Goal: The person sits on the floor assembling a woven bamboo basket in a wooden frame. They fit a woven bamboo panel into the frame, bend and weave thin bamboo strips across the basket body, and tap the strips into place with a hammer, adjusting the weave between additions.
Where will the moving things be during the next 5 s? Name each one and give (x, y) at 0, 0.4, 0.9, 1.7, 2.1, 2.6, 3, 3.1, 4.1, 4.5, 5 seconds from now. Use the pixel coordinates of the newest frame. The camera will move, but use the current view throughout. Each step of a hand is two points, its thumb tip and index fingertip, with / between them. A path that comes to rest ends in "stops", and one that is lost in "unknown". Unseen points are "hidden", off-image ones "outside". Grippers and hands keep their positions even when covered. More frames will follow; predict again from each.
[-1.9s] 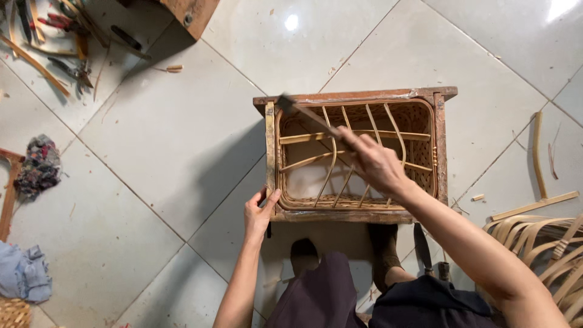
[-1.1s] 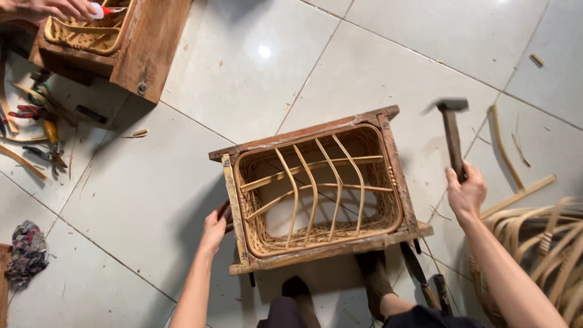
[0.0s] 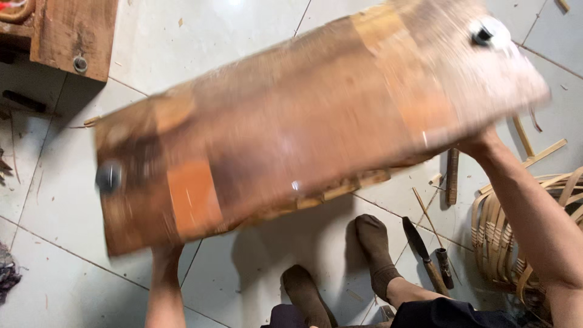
hammer with wooden handle: (453, 162) (453, 162) (453, 162) (442, 189) (386, 222) (359, 241) (304, 239) (298, 235) (269, 168) (382, 169) (438, 125)
bamboo basket in wooden frame: (310, 128) (304, 165) (308, 186) (304, 188) (305, 186) (316, 179) (319, 171) (320, 170) (320, 165) (320, 166) (313, 176)
left hand: (186, 209)/(178, 198) (219, 214)/(211, 209) (209, 219)/(205, 206) (230, 215)/(209, 201) (231, 213)/(210, 201) (232, 208)/(213, 197) (231, 202)/(216, 191) (230, 200)/(217, 187) (232, 197)/(218, 187) (234, 197)/(220, 185) (226, 208)/(221, 194)
right hand: (431, 114)/(432, 97) (394, 138)/(399, 123) (446, 121)/(471, 104) (474, 208)/(425, 183) (362, 226)/(376, 228) (323, 236)/(329, 232) (278, 242)/(282, 238) (273, 240)/(277, 237) (255, 169)/(255, 163) (387, 176)/(391, 162) (424, 106)/(432, 104)

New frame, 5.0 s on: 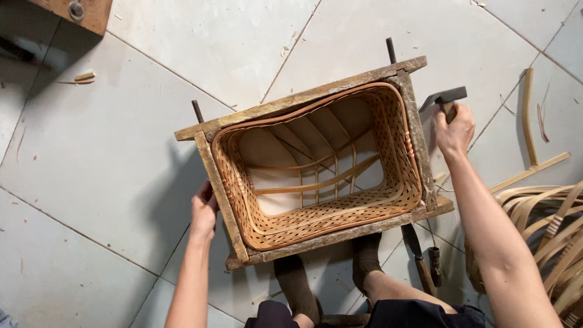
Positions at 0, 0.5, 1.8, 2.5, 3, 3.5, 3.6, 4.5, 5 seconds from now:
hammer with wooden handle: (451, 128) (455, 138) (455, 138) (455, 132) (337, 119) (294, 122) (329, 115) (406, 174) (390, 154)
bamboo basket in wooden frame: (314, 166) (311, 167) (276, 165) (273, 165) (272, 165) (269, 163) (269, 163) (157, 167) (32, 184)
left hand: (223, 189)/(219, 174) (221, 198)/(211, 178) (177, 208)/(171, 196) (266, 130)/(244, 109) (267, 131)/(243, 108) (268, 130)/(241, 106) (284, 127)/(258, 106) (287, 152)/(266, 165) (179, 170)/(171, 174)
right hand: (437, 106)/(446, 105) (401, 148)/(401, 135) (360, 125)/(354, 111) (448, 132)/(460, 116) (345, 135)/(337, 106) (308, 134)/(294, 103) (342, 130)/(334, 102) (401, 174)/(407, 153) (388, 165)/(390, 143)

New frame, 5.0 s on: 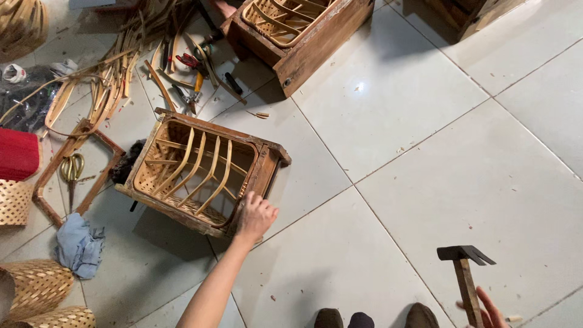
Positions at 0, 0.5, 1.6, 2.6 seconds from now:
hammer with wooden handle: (468, 292) (446, 246) (525, 12) outside
bamboo basket in wooden frame: (200, 173) (224, 169) (224, 169) hidden
bamboo basket in wooden frame: (469, 15) (469, 15) outside (496, 130)
left hand: (278, 210)/(270, 210) (365, 182)/(368, 151) (362, 201)/(356, 152) (459, 236)/(477, 191)
right hand: (461, 303)/(469, 282) (452, 294)/(446, 288) (493, 56)/(497, 64) (554, 218)/(564, 219)

